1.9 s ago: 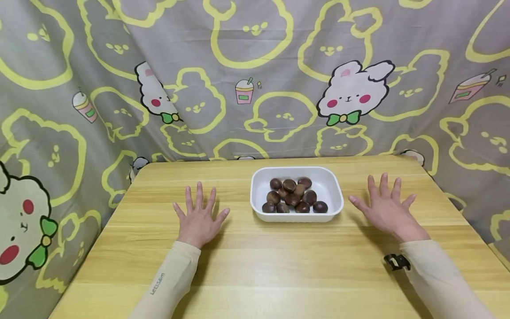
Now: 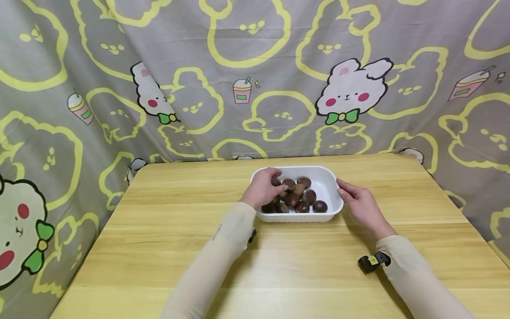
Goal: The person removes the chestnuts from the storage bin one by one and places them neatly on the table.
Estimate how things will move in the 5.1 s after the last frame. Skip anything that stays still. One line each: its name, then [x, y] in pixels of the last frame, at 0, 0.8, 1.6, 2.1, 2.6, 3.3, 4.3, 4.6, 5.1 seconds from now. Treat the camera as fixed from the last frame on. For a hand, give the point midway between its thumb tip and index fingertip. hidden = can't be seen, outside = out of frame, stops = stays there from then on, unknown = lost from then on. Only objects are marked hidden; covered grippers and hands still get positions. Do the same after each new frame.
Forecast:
brown chestnut: [288, 184] [288, 184] [287, 183] [281, 180] [275, 178] [252, 172] [231, 186] [232, 188] [232, 190]
left hand: [285, 180] [292, 182] [291, 182] [285, 180] [279, 177] [255, 172] [234, 186] [234, 189] [234, 190]

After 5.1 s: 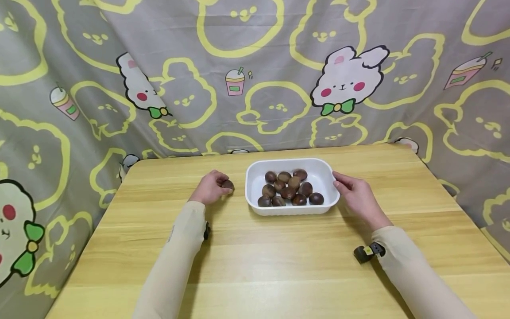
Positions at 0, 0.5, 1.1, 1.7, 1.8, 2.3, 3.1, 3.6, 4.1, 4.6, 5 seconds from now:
left hand: [229, 185] [229, 185] [228, 181] [249, 173] [255, 174] [281, 184] [291, 192] stops

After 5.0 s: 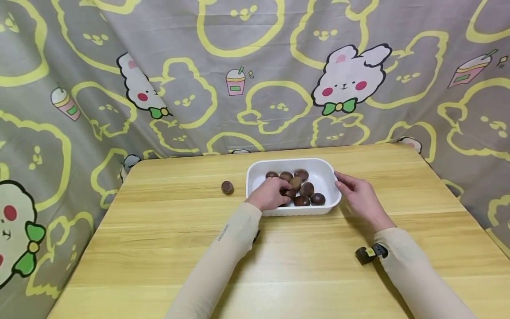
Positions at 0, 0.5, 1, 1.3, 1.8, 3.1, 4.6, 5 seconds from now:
brown chestnut: [290, 193] [289, 188] [256, 173] [232, 175] [211, 180] [212, 187] hidden [215, 191]
left hand: [293, 195] [293, 189] [259, 173] [234, 174] [211, 180] [211, 187] [234, 173] [265, 182]

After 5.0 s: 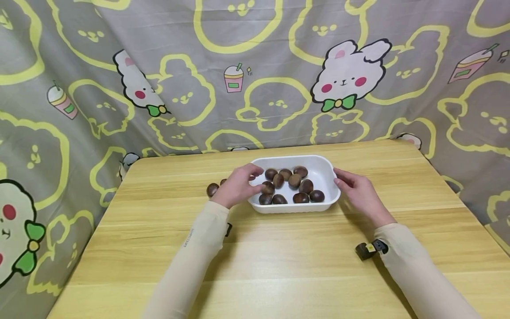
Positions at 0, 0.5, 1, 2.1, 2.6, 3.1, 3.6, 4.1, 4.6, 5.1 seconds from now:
brown chestnut: [268, 188] [269, 187] [269, 187] [271, 184] [256, 174] [211, 176] [192, 187] [192, 192] stops
left hand: [264, 180] [271, 185] [271, 189] [275, 184] [257, 175] [212, 175] [192, 187] [191, 190] stops

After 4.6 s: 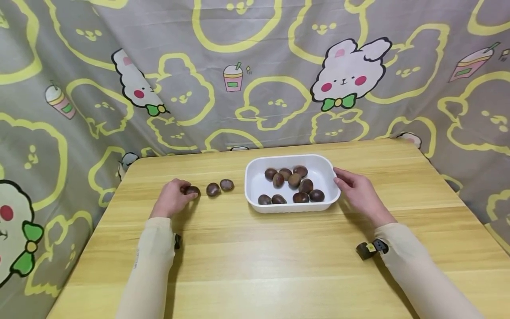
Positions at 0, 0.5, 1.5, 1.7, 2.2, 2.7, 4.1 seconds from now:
left hand: [192, 190] [193, 190] [253, 186] [270, 190] [284, 198] [281, 202] [282, 195]

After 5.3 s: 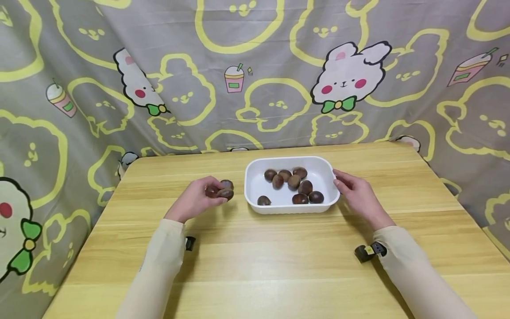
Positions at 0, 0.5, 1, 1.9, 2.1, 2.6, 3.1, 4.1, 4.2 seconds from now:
brown chestnut: [226, 194] [223, 205] [222, 208] [223, 208] [224, 209] [224, 209] [224, 209] hidden hidden
left hand: [225, 196] [223, 207] [222, 210] [221, 206] [222, 200] [243, 186] [265, 191] [267, 202] [267, 202]

